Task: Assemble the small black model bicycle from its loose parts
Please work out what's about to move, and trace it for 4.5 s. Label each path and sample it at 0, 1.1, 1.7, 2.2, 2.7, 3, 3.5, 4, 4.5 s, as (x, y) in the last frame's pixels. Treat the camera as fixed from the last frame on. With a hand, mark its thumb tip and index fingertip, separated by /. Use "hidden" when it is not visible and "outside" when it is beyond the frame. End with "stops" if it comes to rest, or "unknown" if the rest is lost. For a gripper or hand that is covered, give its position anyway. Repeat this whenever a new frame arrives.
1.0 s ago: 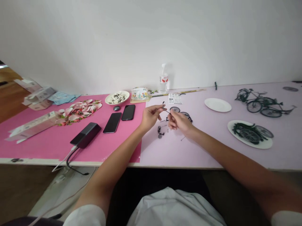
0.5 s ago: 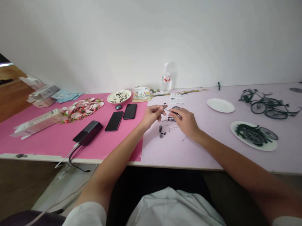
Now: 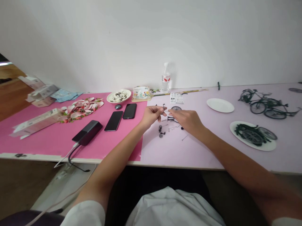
right hand: (171, 114)/(169, 114) (168, 110)/(170, 118) (169, 112)/(168, 114) (171, 112)/(168, 111) (168, 115)/(172, 120) (168, 113)/(172, 122) (168, 110)/(172, 118) (168, 112)/(168, 118) (170, 112)/(168, 115)

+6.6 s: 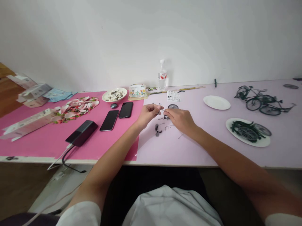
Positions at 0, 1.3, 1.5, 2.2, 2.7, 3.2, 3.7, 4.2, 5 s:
small black screwdriver: (165, 111) (168, 113) (169, 113) (168, 113) (168, 113) (167, 114) (166, 116) (168, 118) (171, 112)
left hand: (163, 106)/(162, 110) (164, 107)/(162, 112) (162, 106)/(162, 110) (162, 107)/(161, 111) (163, 108)/(159, 113) (163, 109)/(160, 114) (166, 112)/(159, 115) (165, 111)/(158, 114) (163, 106)/(162, 110)

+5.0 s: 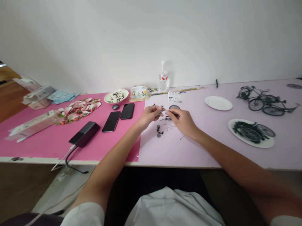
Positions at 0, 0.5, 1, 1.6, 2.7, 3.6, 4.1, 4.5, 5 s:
small black screwdriver: (173, 113) (172, 112) (173, 113) (173, 113) (168, 113) (167, 115) (166, 114) (166, 113) (165, 116)

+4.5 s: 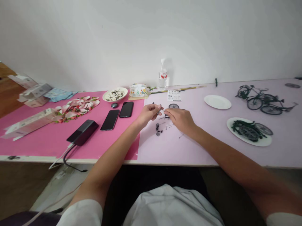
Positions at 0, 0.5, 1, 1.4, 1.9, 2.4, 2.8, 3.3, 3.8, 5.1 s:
small black screwdriver: (165, 112) (164, 115) (165, 114) (167, 116) (172, 106) (173, 112) (173, 112) (172, 113) stops
miniature bicycle handlebar: (160, 109) (160, 110) (161, 109) (162, 110) (162, 109) (163, 114) (162, 115) (161, 116) stops
left hand: (164, 105)/(162, 110) (165, 107)/(158, 113) (165, 109)/(159, 113) (164, 108)/(159, 113) (164, 107)/(164, 112) (166, 109)/(164, 110) (123, 110)/(119, 111) (120, 119)/(116, 117) unknown
right hand: (165, 112)/(165, 114) (165, 115)/(166, 120) (165, 110)/(168, 120) (164, 112)/(168, 118) (171, 102)/(173, 114) (165, 114)/(175, 115) (164, 115)/(174, 117) (163, 116)/(173, 118) (162, 116)/(173, 118) (163, 117)/(170, 119)

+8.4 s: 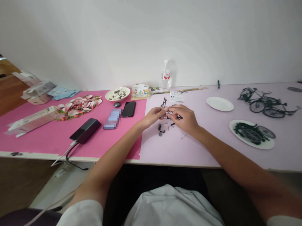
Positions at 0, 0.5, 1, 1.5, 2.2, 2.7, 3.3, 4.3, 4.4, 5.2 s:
miniature bicycle handlebar: (168, 112) (166, 113) (166, 113) (166, 114) (165, 114) (164, 111) (163, 112) (154, 97) (154, 99) (150, 101)
black model bicycle frame: (164, 105) (162, 102) (165, 100) (165, 99) (167, 100) (166, 100) (167, 102) (154, 101) (154, 102) (162, 104)
left hand: (169, 107)/(166, 116) (167, 111)/(160, 115) (167, 115)/(163, 114) (168, 115)/(164, 114) (169, 116)/(164, 115) (170, 118)/(164, 114) (166, 120)/(162, 115) (161, 100)/(159, 103) (159, 100)/(157, 103) (149, 97)/(149, 106)
right hand: (168, 114)/(173, 119) (166, 116)/(171, 113) (167, 116)/(167, 113) (169, 114)/(171, 109) (167, 115)/(171, 109) (167, 114)/(166, 114) (166, 116)/(166, 115) (182, 104)/(182, 100) (180, 105)/(180, 101) (180, 105)/(179, 103)

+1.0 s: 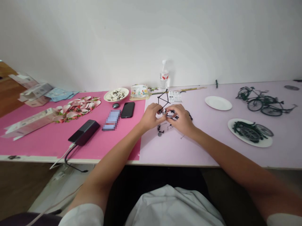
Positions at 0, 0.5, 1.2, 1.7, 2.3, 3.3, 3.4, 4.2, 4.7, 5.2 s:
miniature bicycle handlebar: (165, 113) (165, 114) (164, 114) (163, 111) (162, 112) (152, 98) (153, 99) (149, 102) (156, 102) (158, 100)
black model bicycle frame: (163, 100) (163, 100) (165, 100) (165, 100) (166, 102) (153, 101) (152, 102) (160, 104) (164, 109) (163, 108)
left hand: (166, 115)/(162, 114) (167, 115)/(163, 114) (168, 116)/(163, 115) (168, 118)/(163, 114) (165, 120)/(161, 115) (159, 101)/(158, 103) (158, 100)/(156, 103) (148, 97)/(148, 106) (153, 101)/(155, 109) (159, 101)/(154, 107)
right hand: (166, 116)/(166, 113) (168, 114)/(169, 110) (166, 115)/(170, 109) (166, 114)/(165, 114) (165, 116)/(165, 115) (180, 103)/(180, 100) (179, 105)/(179, 101) (178, 105)/(177, 103) (169, 110)/(171, 113) (169, 110)/(171, 114)

